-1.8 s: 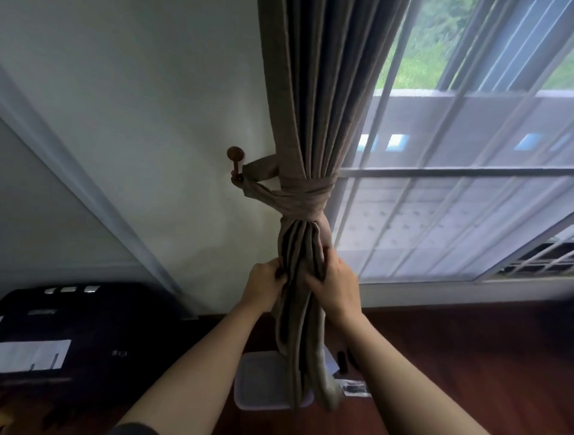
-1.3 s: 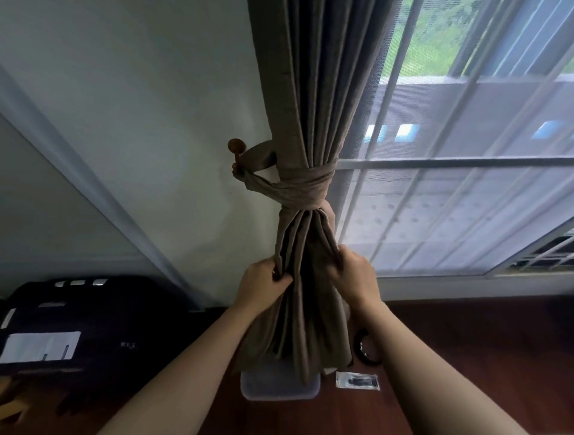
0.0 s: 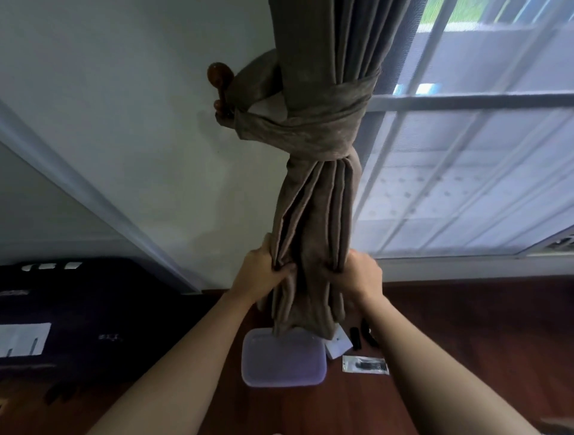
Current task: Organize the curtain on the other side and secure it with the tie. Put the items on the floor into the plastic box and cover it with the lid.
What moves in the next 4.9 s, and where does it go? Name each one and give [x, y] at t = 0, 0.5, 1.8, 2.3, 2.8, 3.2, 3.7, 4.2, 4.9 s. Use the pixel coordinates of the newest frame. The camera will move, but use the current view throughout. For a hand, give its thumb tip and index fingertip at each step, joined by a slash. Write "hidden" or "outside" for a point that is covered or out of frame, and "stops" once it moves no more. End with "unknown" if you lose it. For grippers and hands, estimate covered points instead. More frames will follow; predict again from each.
brown curtain: [316, 211] [316, 205] [289, 296] stops
clear purple plastic box: [283, 361] [283, 361] [283, 361] [283, 361] [283, 361] [285, 396] [373, 410] [389, 415] [386, 415]
clear purple plastic lid: [283, 357] [283, 357] [283, 357] [283, 357] [283, 357] [283, 392] [372, 406] [388, 411] [390, 416]
left hand: [294, 264]/[280, 245] [264, 251]/[257, 243] [305, 386]/[273, 354] [278, 405]/[262, 391] [251, 374]/[232, 373] [251, 407]/[237, 407] [343, 432]/[330, 421] outside/[345, 423] outside/[417, 415]
right hand: [322, 267]/[338, 262] [366, 245]/[365, 245] [404, 374]/[413, 338] [345, 398]/[357, 380] [317, 368]/[325, 356] [319, 407]/[324, 390] [417, 430]/[416, 414] [428, 428]/[430, 410] outside/[438, 434]

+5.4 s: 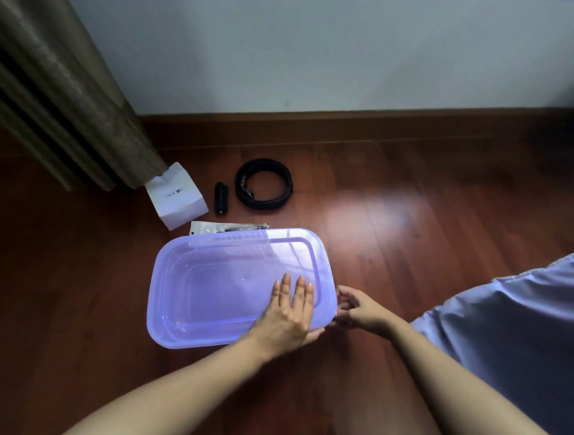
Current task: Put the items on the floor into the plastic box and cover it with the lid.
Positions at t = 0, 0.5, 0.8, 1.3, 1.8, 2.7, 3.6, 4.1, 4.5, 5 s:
clear purple plastic box: [240, 291] [239, 290] [249, 291] [253, 290] [255, 290] [251, 295] [252, 290] [253, 290] [249, 290] [246, 293]
clear purple plastic lid: [240, 286] [226, 279] [132, 270] [31, 293] [57, 311] [58, 298] stops
small white cardboard box: [177, 196] [177, 196] [177, 196] [177, 196] [177, 196] [174, 195] [201, 273] [199, 273] [200, 277] [206, 266]
left hand: [322, 323]/[302, 291] [291, 328]/[271, 280] [176, 304]/[154, 259] [90, 327]/[86, 282] [119, 351]/[119, 308] [165, 197]/[156, 207] [187, 279]/[184, 292] [221, 294]/[196, 260] [213, 310]/[199, 271] [230, 217]/[228, 210]
right hand: [332, 318]/[332, 309] [315, 278]/[328, 257] [319, 271]/[323, 246] [323, 268]/[324, 245] [325, 269]/[325, 248] [320, 270]/[323, 248] stops

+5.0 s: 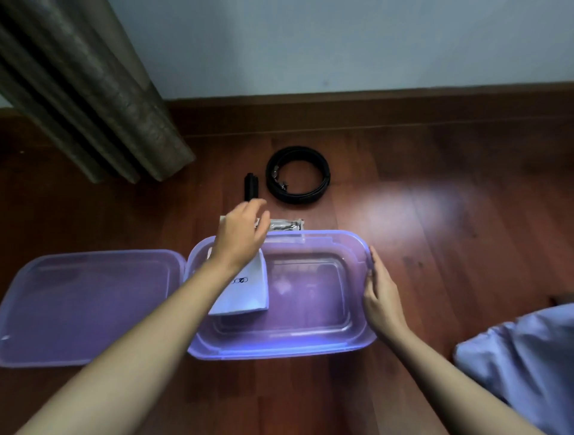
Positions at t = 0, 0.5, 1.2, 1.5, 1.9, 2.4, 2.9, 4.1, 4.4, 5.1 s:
coiled black cable: [298, 175] [298, 174] [316, 163] [306, 270] [322, 285] stops
small black cylinder: [251, 187] [251, 187] [251, 187] [251, 187] [251, 187] [254, 185] [257, 184] [320, 285] stops
flat white plastic packet: [276, 226] [276, 226] [276, 226] [276, 226] [276, 226] [276, 226] [276, 226] [274, 226] [279, 225] [293, 313]
left hand: [268, 212]/[265, 204] [283, 174]/[261, 176] [291, 166]/[284, 165] [289, 238]/[287, 229] [297, 251]/[297, 247] [277, 186]/[272, 184] [262, 186]/[249, 186] [278, 219]/[280, 210] [275, 225]/[281, 216] [268, 326]/[299, 312]

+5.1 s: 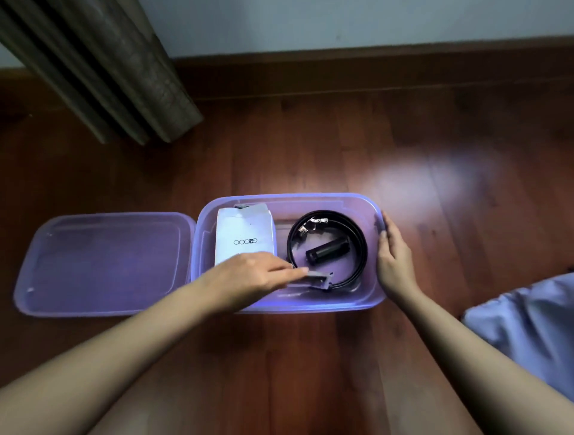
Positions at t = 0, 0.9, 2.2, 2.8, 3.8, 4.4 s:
clear purple plastic lid: [108, 264] [108, 264] [59, 235] [271, 231] [292, 251] [290, 251]
flat white plastic packet: [300, 280] [272, 295] stops
left hand: [275, 285]/[306, 272] [236, 249]/[249, 236] [7, 253]/outside [188, 256]/[174, 235] [212, 199]/[207, 204] [214, 196]/[218, 212]
right hand: [383, 234]/[382, 213] [368, 186]/[382, 168] [103, 208]/[144, 169] [355, 214]/[376, 193] [356, 194]/[372, 188] [354, 195]/[355, 207]

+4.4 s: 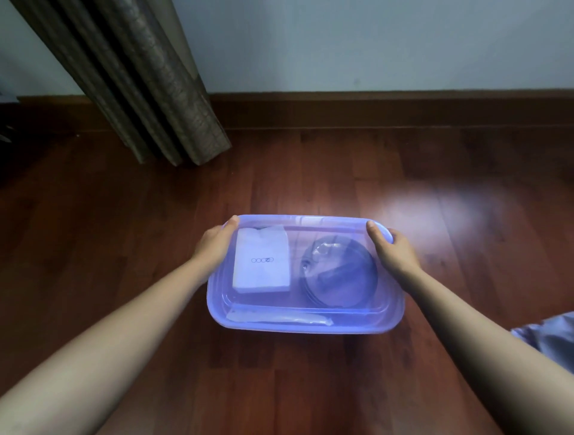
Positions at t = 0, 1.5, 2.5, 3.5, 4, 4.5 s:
clear purple plastic box: [306, 277] [244, 227] [18, 198] outside outside [17, 134]
clear purple plastic lid: [306, 272] [231, 219] outside outside outside outside
small white cardboard box: [262, 260] [198, 206] [6, 186] outside outside [13, 132]
coiled black cable: [338, 273] [292, 226] [102, 206] [65, 202] [71, 185] [78, 142]
small black cylinder: [339, 275] [293, 229] [108, 208] [71, 207] [77, 190] hidden
flat white plastic packet: [279, 318] [236, 268] [98, 265] [78, 259] hidden hidden
left hand: [239, 216]/[240, 232] [148, 205]/[142, 242] outside outside outside outside
right hand: [369, 223]/[369, 235] [339, 214]/[348, 228] [105, 191]/[136, 202] [58, 194]/[104, 182] [59, 213]/[48, 197] [76, 164]/[63, 151]

